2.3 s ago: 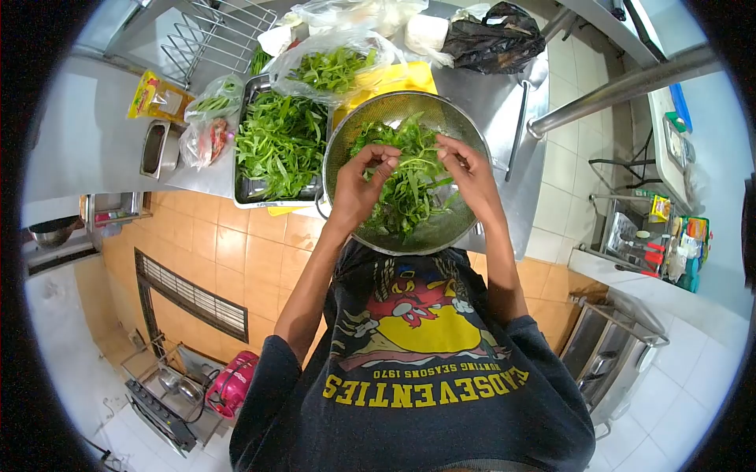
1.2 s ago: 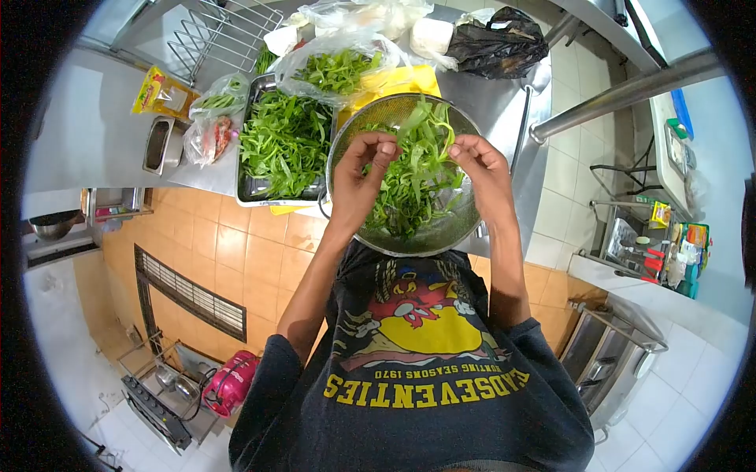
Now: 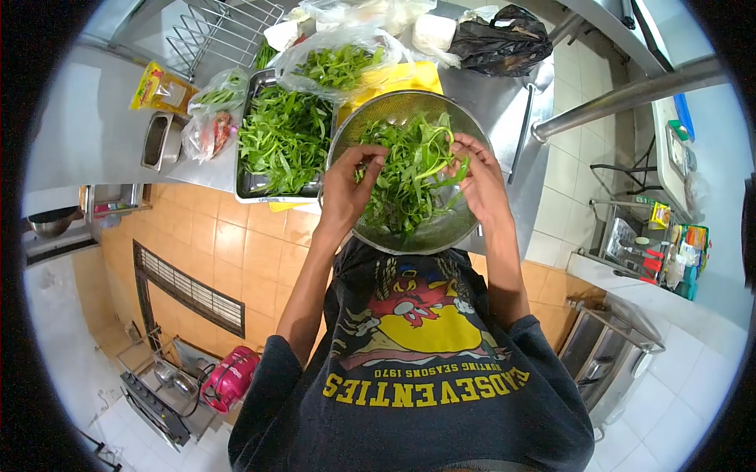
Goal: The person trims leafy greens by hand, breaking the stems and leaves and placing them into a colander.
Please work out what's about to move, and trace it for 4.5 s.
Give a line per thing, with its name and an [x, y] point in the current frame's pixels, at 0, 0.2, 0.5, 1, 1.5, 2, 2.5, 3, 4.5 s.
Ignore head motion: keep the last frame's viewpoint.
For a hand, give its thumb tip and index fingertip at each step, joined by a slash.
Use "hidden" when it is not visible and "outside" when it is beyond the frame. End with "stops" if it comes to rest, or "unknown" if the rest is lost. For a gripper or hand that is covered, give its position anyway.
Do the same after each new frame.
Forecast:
leafy green sprig: [435, 156] [431, 158] [420, 163] [409, 164] [414, 157] [430, 156] [427, 151] [414, 153] [422, 149]
left hand: [381, 160]/[381, 152] [403, 175]/[400, 167] [392, 169]/[390, 164] [394, 167]/[394, 152] [402, 161]/[404, 146] [401, 170]/[407, 158] [389, 162]/[400, 153] [409, 159]/[406, 149] [411, 154]/[413, 140]
right hand: [458, 146]/[452, 137] [449, 149]/[443, 141] [450, 150]/[445, 141] [421, 171]/[424, 157] [429, 162]/[423, 152] [447, 154]/[440, 144] [441, 151]/[433, 142] [427, 156]/[421, 147] [438, 155]/[431, 144]

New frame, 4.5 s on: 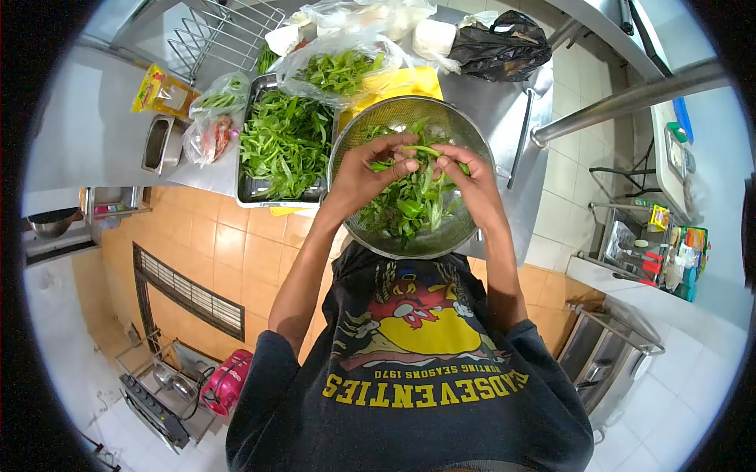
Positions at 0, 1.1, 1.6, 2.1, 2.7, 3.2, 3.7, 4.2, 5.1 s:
leafy green sprig: [423, 155] [409, 152] [410, 165] [409, 166] [411, 166] [441, 162] [435, 163] [429, 169] [428, 169]
left hand: [412, 160]/[414, 146] [384, 151]/[386, 150] [401, 173]/[400, 163] [400, 172]/[399, 162] [401, 171]/[400, 158] [283, 128]/[279, 119] [286, 130]/[283, 119] [423, 183]/[407, 165] [421, 179]/[415, 161]
right hand: [438, 161]/[431, 150] [427, 158]/[431, 151] [422, 168]/[421, 161] [419, 170]/[419, 164] [418, 168]/[419, 162] [451, 160]/[451, 151] [444, 162]/[443, 154] [440, 160]/[440, 152] [431, 157]/[433, 152]

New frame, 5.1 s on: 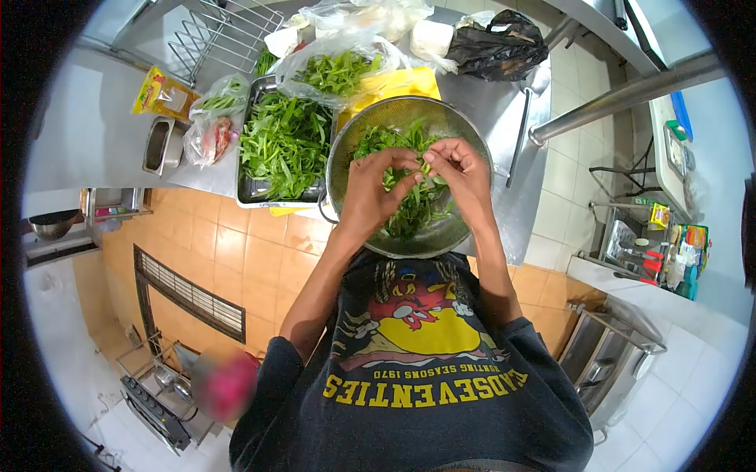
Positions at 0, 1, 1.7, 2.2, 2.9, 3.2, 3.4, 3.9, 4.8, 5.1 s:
leafy green sprig: [425, 168] [433, 153] [433, 153] [417, 156] [411, 158] [411, 160] [410, 160] [432, 159] [431, 156] [423, 156]
left hand: [418, 177]/[412, 160] [373, 153]/[363, 143] [320, 132]/[314, 116] [403, 156]/[401, 149] [402, 165]/[396, 155] [406, 165]/[404, 157] [407, 166]/[404, 155] [291, 126]/[292, 116] [426, 175]/[420, 156] [414, 169]/[410, 157]
right hand: [428, 155]/[431, 150] [444, 162]/[438, 145] [444, 157]/[440, 144] [431, 160]/[431, 147] [423, 162]/[424, 153] [421, 165]/[421, 158] [420, 163]/[421, 156] [446, 155]/[445, 144] [435, 158]/[433, 152] [429, 161]/[427, 154]

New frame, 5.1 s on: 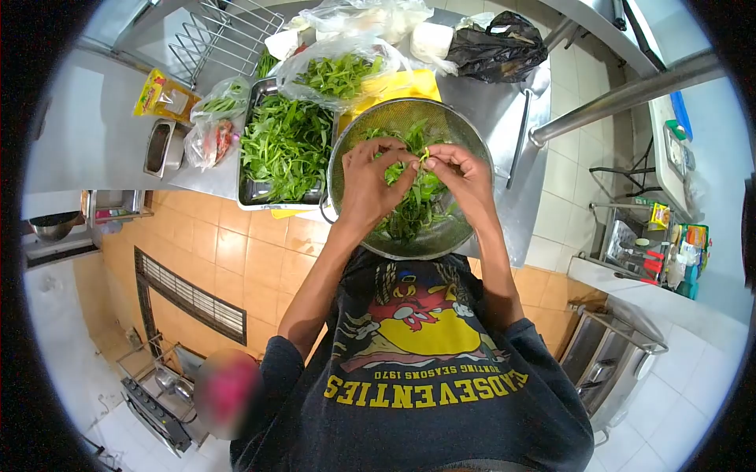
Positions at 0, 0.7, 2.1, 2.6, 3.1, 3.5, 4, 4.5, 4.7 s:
left hand: [415, 171]/[411, 159] [411, 167]/[405, 157] [255, 126]/[253, 117] [379, 155]/[376, 142] [324, 129]/[320, 123] [308, 144]/[271, 118] [278, 147]/[252, 117] [271, 128]/[264, 121] [279, 104]/[268, 95]
right hand: [429, 163]/[428, 156] [423, 167]/[421, 160] [453, 163]/[448, 156] [436, 164]/[440, 150] [437, 157]/[438, 143] [442, 165]/[441, 152] [447, 170]/[444, 157] [439, 147]/[438, 147] [427, 99]/[428, 94]

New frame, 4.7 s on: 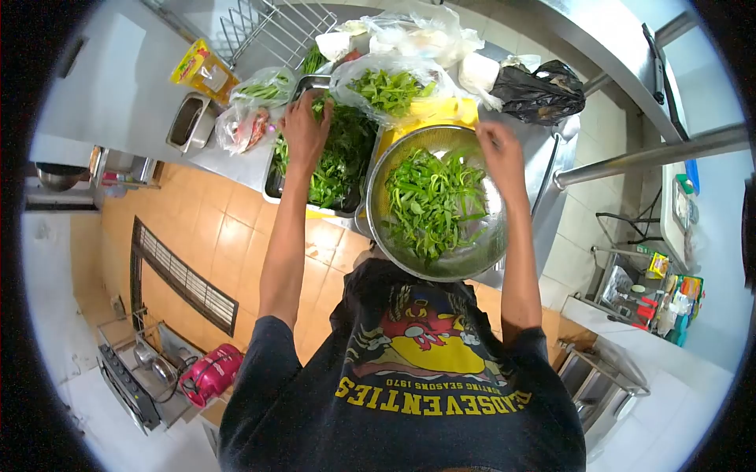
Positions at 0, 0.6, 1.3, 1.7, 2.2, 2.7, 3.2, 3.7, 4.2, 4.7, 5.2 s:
clear plastic bag of green stems: [390, 90] [418, 52] [428, 59] [424, 45] [425, 71] [436, 94] [435, 88] [448, 95] stops
left hand: [332, 105]/[322, 93] [362, 43]/[355, 37] [370, 38]/[367, 28] [346, 19]/[354, 13] [369, 53]/[374, 47] [401, 105]/[373, 80] [389, 85]/[364, 67] [423, 82]/[418, 67] [415, 148]/[411, 136] [415, 166]/[404, 153] [428, 172]/[426, 158]
right hand: [478, 132]/[478, 127] [474, 51]/[475, 52] [491, 52]/[489, 48] [503, 35]/[500, 30] [483, 66]/[484, 59] [478, 113]/[487, 108] [489, 82]/[491, 85] [505, 99]/[509, 97] [472, 183]/[470, 178] [466, 189]/[472, 184] [485, 195]/[485, 189]

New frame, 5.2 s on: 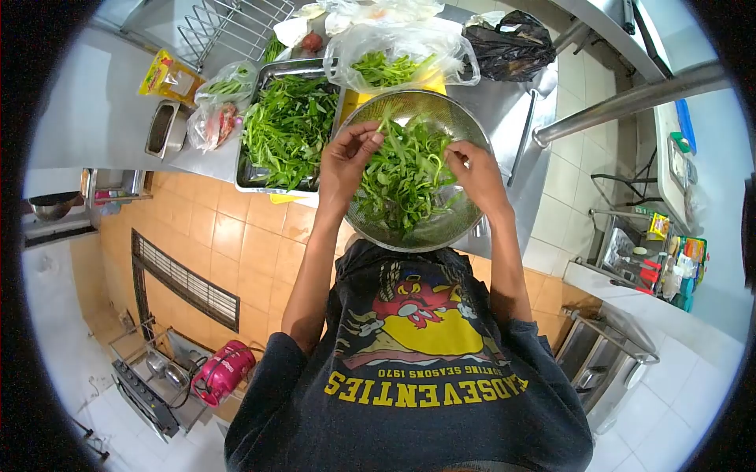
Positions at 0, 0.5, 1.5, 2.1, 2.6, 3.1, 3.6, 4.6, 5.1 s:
leafy green sprig: [387, 130] [412, 139] [422, 150] [421, 151] [417, 158] [426, 168] [452, 171] [434, 158] [433, 156]
left hand: [378, 138]/[376, 124] [399, 150]/[396, 135] [413, 158]/[408, 145] [411, 159]/[408, 147] [409, 162]/[406, 154] [402, 150]/[405, 155] [302, 116]/[307, 113] [421, 170]/[418, 160] [417, 168]/[414, 161]
right hand: [449, 156]/[449, 150] [424, 156]/[424, 152] [435, 156]/[438, 151] [432, 156]/[434, 150] [425, 161]/[426, 156] [426, 154]/[422, 151] [455, 153]/[452, 149] [439, 160]/[440, 152] [429, 163]/[429, 160]

